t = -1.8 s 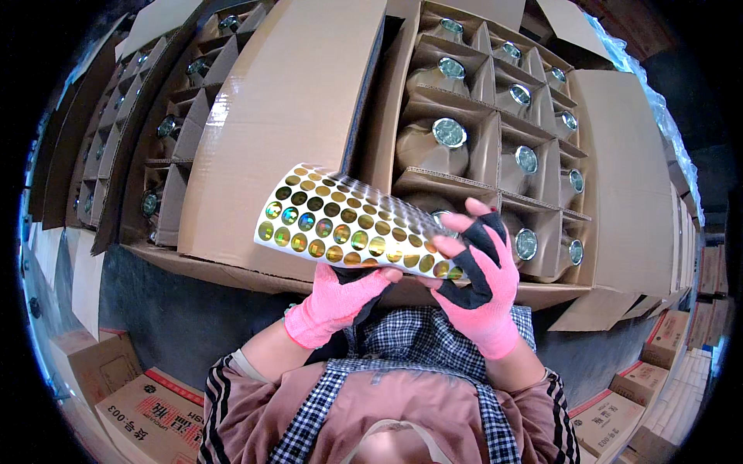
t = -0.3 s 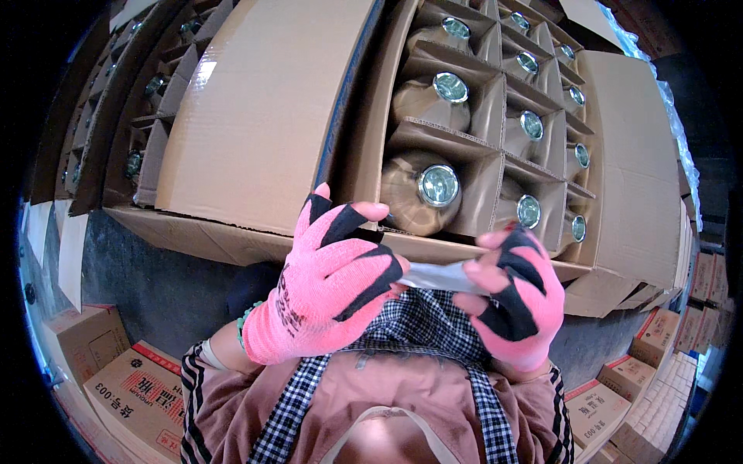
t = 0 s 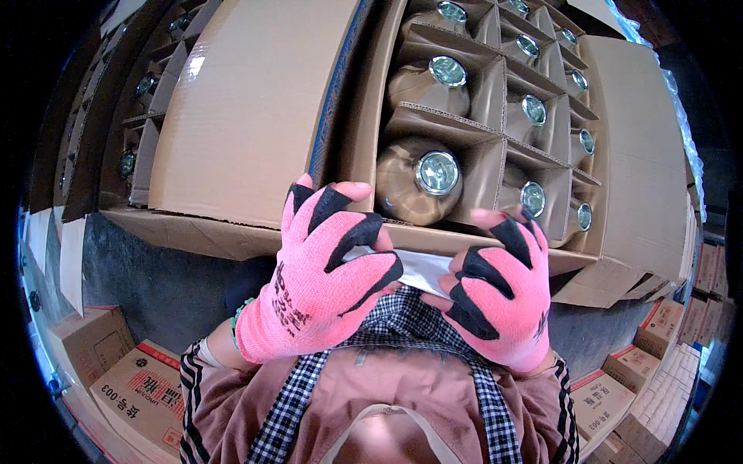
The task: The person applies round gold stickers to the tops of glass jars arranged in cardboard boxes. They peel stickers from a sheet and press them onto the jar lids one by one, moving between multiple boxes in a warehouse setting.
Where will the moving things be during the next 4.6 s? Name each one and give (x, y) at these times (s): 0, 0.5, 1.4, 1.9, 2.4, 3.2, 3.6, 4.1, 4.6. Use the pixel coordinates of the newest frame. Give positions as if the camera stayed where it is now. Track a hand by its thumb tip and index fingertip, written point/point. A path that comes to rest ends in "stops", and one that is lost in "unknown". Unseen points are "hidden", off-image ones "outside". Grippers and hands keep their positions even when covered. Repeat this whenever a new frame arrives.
sheet of round gold stickers: (418, 269) (416, 273) (414, 269) (436, 280) (356, 280) (351, 278) (434, 325) (430, 276) (428, 281)
left hand: (373, 284)/(381, 276) (377, 292)/(387, 281) (380, 292)/(391, 277) (388, 303)/(394, 285) (394, 348)/(404, 329) (397, 340)/(407, 322) (394, 330)/(401, 311) (390, 297)/(402, 270) (392, 300)/(402, 284)
right hand: (444, 303)/(456, 291) (441, 307)/(445, 287) (429, 291)/(429, 283) (469, 280)/(474, 280) (431, 203)/(426, 195) (422, 196)/(415, 186) (451, 202)/(446, 165) (447, 289)/(454, 271) (439, 301)/(448, 276)

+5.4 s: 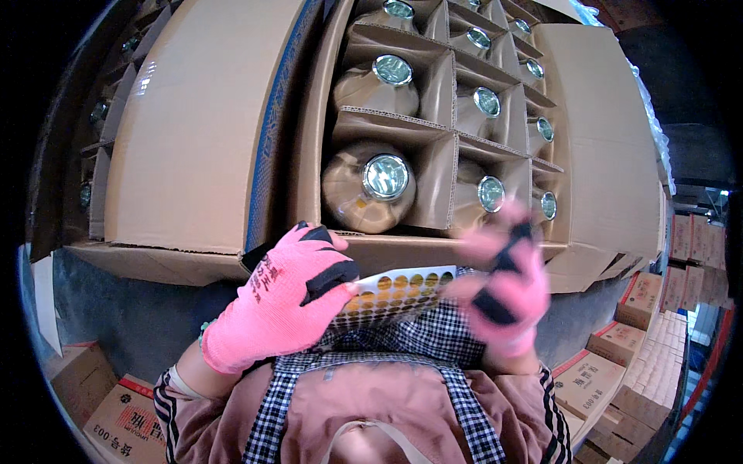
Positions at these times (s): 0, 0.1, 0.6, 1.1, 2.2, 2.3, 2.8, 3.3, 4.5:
sheet of round gold stickers: (383, 297) (384, 296) (392, 285) (386, 283) (377, 283) (372, 293) (385, 298) (388, 286) (389, 289)
left hand: (354, 289)/(352, 282) (355, 290)/(353, 282) (357, 294)/(356, 283) (357, 294)/(353, 278) (351, 304)/(360, 283) (352, 305)/(361, 285) (359, 296)/(356, 284) (361, 292)/(355, 282) (361, 305)/(360, 283)
right hand: (456, 282)/(463, 276) (484, 239)/(491, 230) (472, 210)/(464, 195) (426, 293)/(437, 260) (403, 301)/(400, 287) (399, 303)/(399, 291) (492, 273)/(503, 269) (529, 218)/(528, 209) (412, 301)/(421, 279)

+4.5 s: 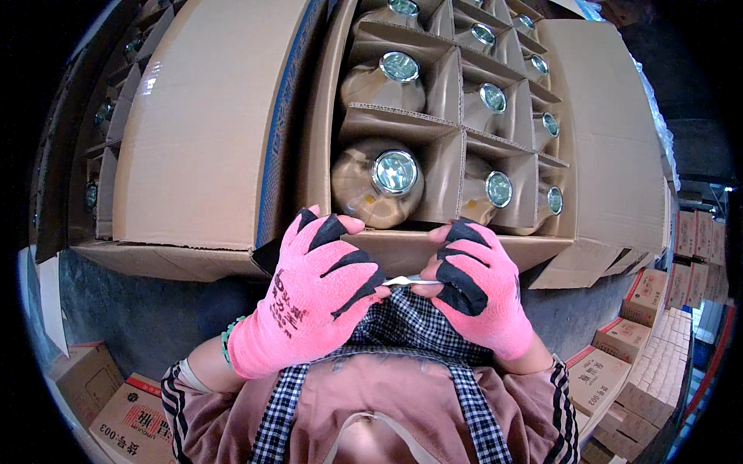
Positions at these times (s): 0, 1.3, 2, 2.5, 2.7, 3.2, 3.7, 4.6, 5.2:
sheet of round gold stickers: (399, 282) (395, 277) (403, 276) (408, 272) (405, 273) (397, 275) (395, 275) (374, 292) (374, 291)
left hand: (372, 299)/(372, 277) (373, 273)/(375, 260) (382, 272)/(380, 261) (380, 281)/(380, 259) (368, 283)/(373, 266) (369, 286)/(376, 273) (373, 280)/(375, 266) (376, 258)/(372, 251) (379, 261)/(375, 251)
right hand: (422, 294)/(431, 272) (550, 136)/(554, 127) (548, 123)/(558, 106) (429, 280)/(441, 255) (421, 283)/(430, 263) (417, 285)/(422, 268) (417, 285)/(412, 273) (501, 116)/(503, 104) (490, 104)/(485, 91)

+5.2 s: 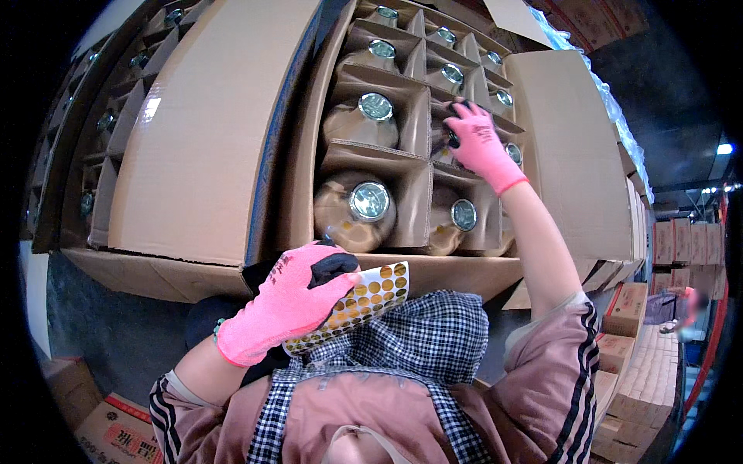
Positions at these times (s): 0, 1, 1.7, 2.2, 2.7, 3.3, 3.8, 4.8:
sheet of round gold stickers: (351, 305) (359, 291) (343, 313) (337, 318) (341, 293) (352, 288) (342, 298) (331, 288)
left hand: (355, 278)/(351, 270) (348, 290)/(344, 276) (340, 255)/(341, 256) (344, 259)/(342, 260) (333, 255)/(331, 247) (334, 271)/(331, 259) (335, 266)/(328, 260) (339, 236)/(337, 233)
right hand: (454, 138)/(449, 126) (382, 291)/(378, 274) (395, 151)/(398, 140) (370, 131)/(361, 117) (372, 251)/(381, 223) (361, 271)/(360, 243) (381, 266)/(366, 248) (374, 69)/(368, 51)

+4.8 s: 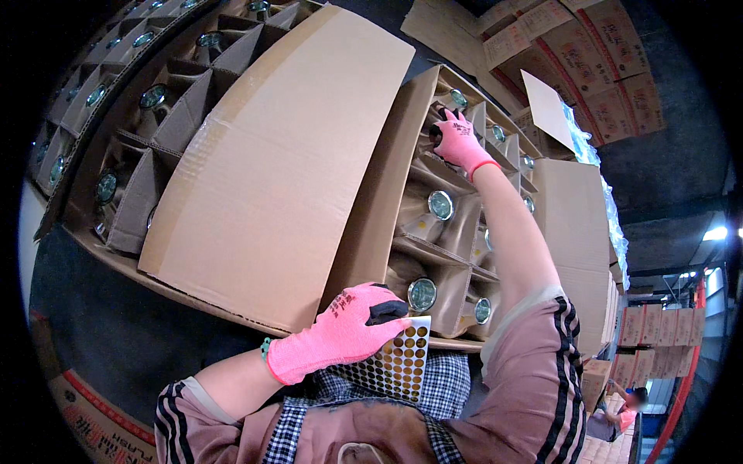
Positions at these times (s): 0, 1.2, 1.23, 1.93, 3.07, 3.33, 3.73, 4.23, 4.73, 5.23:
sheet of round gold stickers: (389, 362) (421, 318) (424, 318) (447, 329) (420, 334) (425, 345) (424, 346) (439, 362) (441, 373) (436, 360)
left hand: (407, 323)/(399, 316) (385, 322)/(386, 267) (385, 321)/(385, 264) (379, 313)/(382, 300) (391, 332)/(400, 322) (398, 346)/(412, 332) (393, 350)/(401, 344) (415, 371)/(424, 365) (425, 368)/(430, 362) (422, 362)/(425, 355)
right hand: (435, 150)/(434, 129) (464, 323)/(468, 311) (471, 323)/(476, 310) (480, 349)/(505, 311) (431, 349)/(440, 318) (440, 359)/(451, 340) (441, 361)/(450, 350) (447, 366)/(463, 352) (453, 367)/(467, 356) (453, 369)/(459, 357)

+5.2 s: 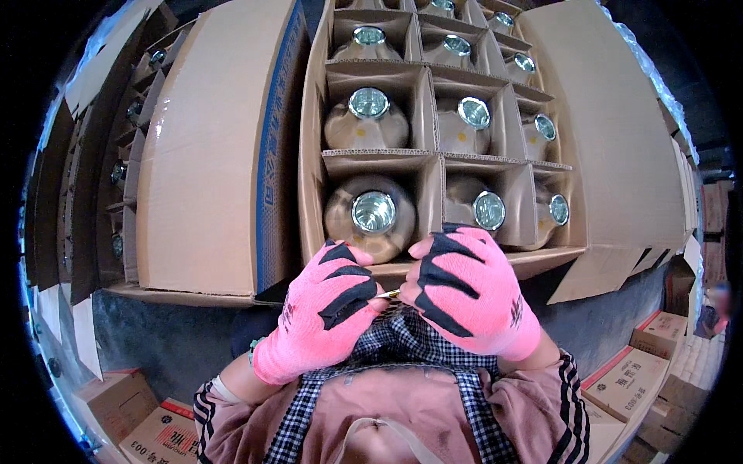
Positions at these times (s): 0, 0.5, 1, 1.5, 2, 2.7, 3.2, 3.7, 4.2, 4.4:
sheet of round gold stickers: (390, 300) (390, 297) (386, 292) (388, 290) (391, 288) (392, 309) (394, 315) (392, 316) stops
left hand: (379, 306)/(372, 295) (377, 266)/(373, 257) (378, 266)/(379, 258) (384, 260)/(385, 248) (376, 292)/(369, 272) (373, 321)/(362, 307) (371, 321)/(360, 309) (367, 323)/(359, 314) stops
right hand: (425, 310)/(415, 292) (466, 85)/(466, 75) (443, 61)/(432, 50) (452, 51)/(458, 32) (416, 278)/(423, 263) (426, 317)/(424, 302) (419, 315)/(417, 300) (418, 316)/(413, 304) (418, 317)/(412, 305) (416, 319)/(406, 304)

